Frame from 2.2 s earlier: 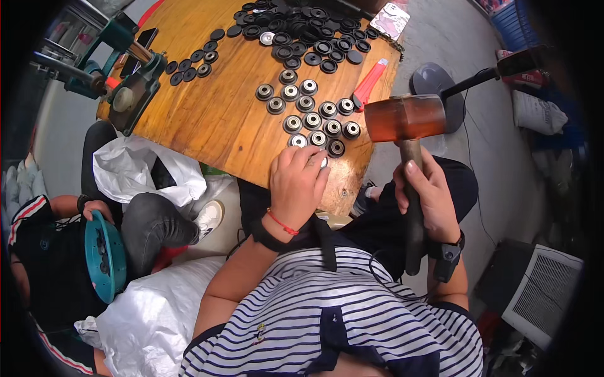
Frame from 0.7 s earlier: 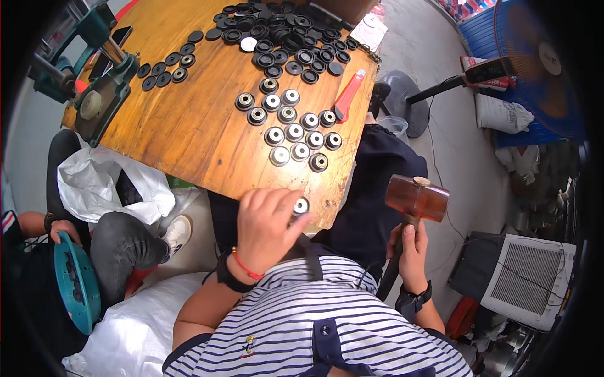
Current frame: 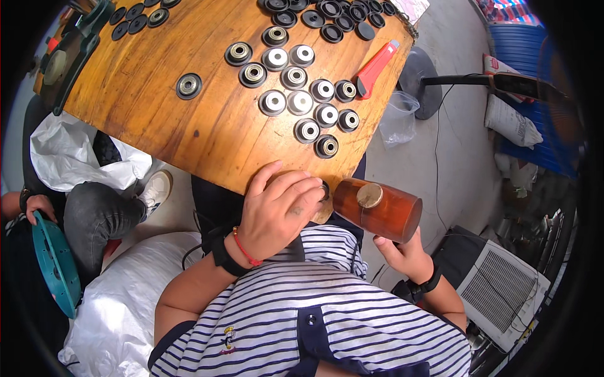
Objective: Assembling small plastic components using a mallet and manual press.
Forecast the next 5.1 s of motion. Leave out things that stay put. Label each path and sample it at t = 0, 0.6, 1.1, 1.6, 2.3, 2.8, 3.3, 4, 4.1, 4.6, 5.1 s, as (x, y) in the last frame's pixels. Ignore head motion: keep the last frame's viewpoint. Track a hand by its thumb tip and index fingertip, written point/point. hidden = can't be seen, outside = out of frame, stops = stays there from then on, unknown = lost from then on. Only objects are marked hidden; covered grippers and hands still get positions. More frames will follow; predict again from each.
amber-headed mallet: (377, 210) (337, 213) (419, 193) (381, 208) (339, 215) (416, 191) (386, 218) (379, 179) (415, 174) (408, 196) (351, 190)
black wheel with bearing: (323, 191) (286, 161) (249, 131) (197, 101) stops
black wheel with bearing: (327, 146) (327, 146) (327, 146) (327, 146) (270, 129) (221, 117) (211, 127) stops
left hand: (314, 211)/(317, 188) (318, 217)/(305, 172) (294, 178)/(296, 144) (312, 219)/(298, 176) (314, 213)/(291, 166) (271, 155)/(271, 122) (312, 214)/(300, 178) (317, 213)/(305, 167) (316, 210)/(322, 175) (322, 189)/(334, 144) (317, 210)/(296, 171)
right hand: (374, 241)/(375, 227) (350, 238)/(359, 205) (407, 221)/(398, 204) (369, 246)/(374, 220) (353, 239)/(354, 219) (401, 222)/(388, 206) (371, 248)/(371, 225) (372, 215)/(373, 198) (397, 205)/(387, 194) (392, 221)/(386, 207) (365, 229)/(374, 205)

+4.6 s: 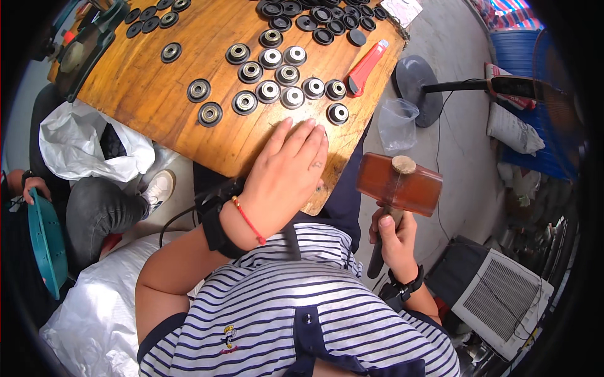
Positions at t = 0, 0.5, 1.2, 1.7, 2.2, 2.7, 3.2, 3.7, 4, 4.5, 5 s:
amber-headed mallet: (399, 186) (341, 178) (415, 159) (401, 177) (342, 189) (343, 175) (373, 152) (270, 154) stops
red utility knife: (366, 68) (366, 68) (366, 68) (366, 68) (366, 68) (366, 68) (366, 68) (367, 64) (381, 66) (372, 205) (361, 212)
black wheel with bearing: (337, 113) (337, 113) (337, 113) hidden hidden hidden hidden (232, 155) (293, 149) (334, 197) (342, 205)
left hand: (315, 182)/(325, 137) (310, 203)/(288, 160) (304, 187)/(309, 164) (330, 181)/(339, 141) (306, 204)/(281, 161) (302, 205)/(278, 162) (305, 186)/(314, 162) (223, 160)/(214, 143) (287, 151)/(283, 134) (333, 200)/(335, 171) (339, 206)/(336, 186)
right hand: (385, 213)/(380, 203) (356, 221)/(366, 197) (404, 188)/(391, 183) (384, 206)/(379, 197) (352, 220)/(364, 195) (353, 216)/(363, 196) (373, 189)/(373, 166) (338, 103)/(349, 77) (377, 60)/(401, 45) (367, 220)/(362, 185) (353, 220)/(356, 187)

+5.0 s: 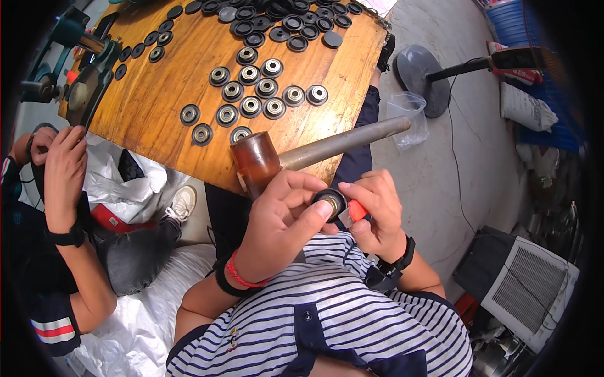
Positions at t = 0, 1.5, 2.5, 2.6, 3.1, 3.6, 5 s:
red utility knife: (356, 210) (360, 220) (355, 212) (356, 216) (357, 226) (354, 226) (348, 43)
black wheel with bearing: (328, 205) (323, 218) (316, 207) (318, 209) (324, 221) (319, 221) (241, 153)
left hand: (322, 206)/(320, 187) (319, 227)/(313, 199) (317, 223)/(310, 199) (317, 223)/(310, 199) (320, 232)/(315, 208) (314, 231)/(310, 208) (258, 170)/(249, 146)
right hand: (343, 219)/(342, 185) (349, 236)/(341, 196) (342, 228)/(332, 190) (343, 231)/(333, 192) (344, 241)/(335, 202) (341, 240)/(332, 202) (274, 160)/(276, 149)

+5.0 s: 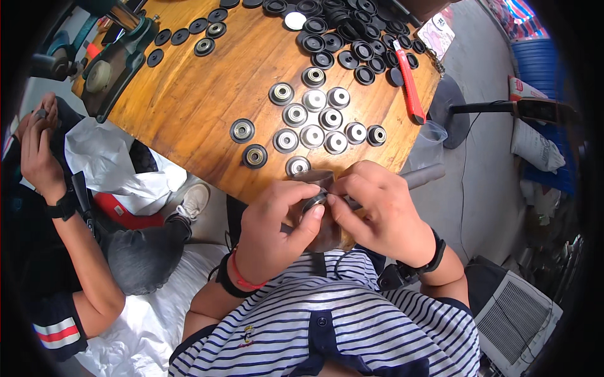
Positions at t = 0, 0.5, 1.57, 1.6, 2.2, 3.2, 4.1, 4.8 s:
amber-headed mallet: (319, 215) (317, 210) (392, 202) (392, 203) (411, 215) (377, 228) (423, 213) (375, 223)
black wheel with bearing: (298, 167) (298, 167) (266, 145) (257, 137) (225, 72) stops
black wheel with bearing: (314, 201) (271, 176) (212, 101) stops
black wheel with bearing: (311, 136) (311, 136) (311, 136) (311, 136) (322, 180) (339, 201) (306, 157) (234, 102)
left hand: (316, 210)/(313, 186) (272, 187)/(261, 159) (283, 176)/(258, 118) (275, 168)/(249, 111) (315, 209)/(325, 183) (322, 232)/(311, 208) (313, 180)/(319, 147) (339, 236)/(315, 200)
right hand: (334, 203)/(340, 194) (372, 204)/(367, 177) (388, 221)/(401, 203) (387, 223)/(400, 204) (390, 233)/(400, 215) (374, 261)/(380, 245) (418, 234)/(401, 221) (378, 249)/(382, 243)

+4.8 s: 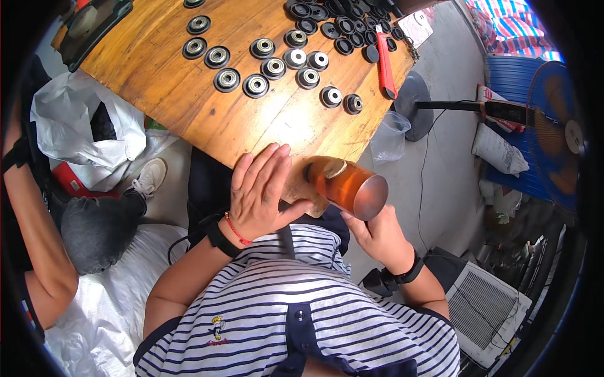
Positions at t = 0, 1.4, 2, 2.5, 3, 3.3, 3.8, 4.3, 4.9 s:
amber-headed mallet: (346, 187) (386, 166) (378, 187) (427, 205) (415, 186) (398, 189) (345, 203) (352, 173) (396, 180)
black wheel with bearing: (310, 172) (240, 26) stops
black wheel with bearing: (273, 68) (273, 68) (314, 194) (315, 178) (285, 146) (261, 121) (220, 69) stops
left hand: (307, 202)/(286, 157) (244, 73)/(250, 47) (310, 206)/(313, 178) (308, 213)/(292, 153) (320, 204)/(324, 167) (277, 153)/(286, 123) (313, 204)/(309, 153) (315, 204)/(306, 148) (349, 149)/(363, 121)
right hand: (348, 216)/(352, 210) (385, 184)/(368, 182) (379, 208)/(363, 202) (397, 240)/(386, 208) (401, 212)/(382, 200) (392, 212)/(375, 205) (346, 226)/(353, 217) (355, 209)/(355, 201) (395, 200)/(375, 201)

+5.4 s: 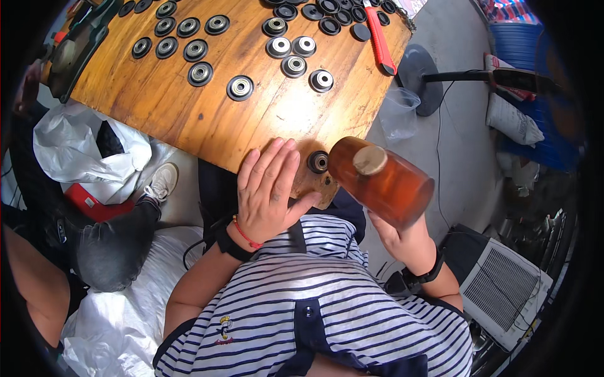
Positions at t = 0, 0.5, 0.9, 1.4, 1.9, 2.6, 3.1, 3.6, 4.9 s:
amber-headed mallet: (381, 183) (351, 173) (402, 167) (377, 178) (377, 174) (413, 160) (406, 165) (354, 166) (406, 169)
black wheel with bearing: (319, 162) (308, 145) (298, 129) (268, 91) stops
black wheel with bearing: (321, 80) (321, 80) (321, 80) (330, 158) (234, 65) stops
left hand: (314, 196)/(297, 154) (316, 190)/(292, 143) (303, 151)/(312, 128) (322, 198)/(327, 155) (319, 191)/(296, 143) (289, 146)/(305, 127) (307, 140)/(316, 102) (319, 190)/(290, 139) (315, 138)/(323, 96)
right hand: (366, 212)/(372, 190) (348, 200)/(361, 191) (400, 186)/(383, 187) (372, 206)/(370, 197) (390, 217)/(392, 179) (411, 183)/(385, 180) (406, 191)/(384, 184) (360, 198)/(366, 179) (405, 193)/(384, 189)

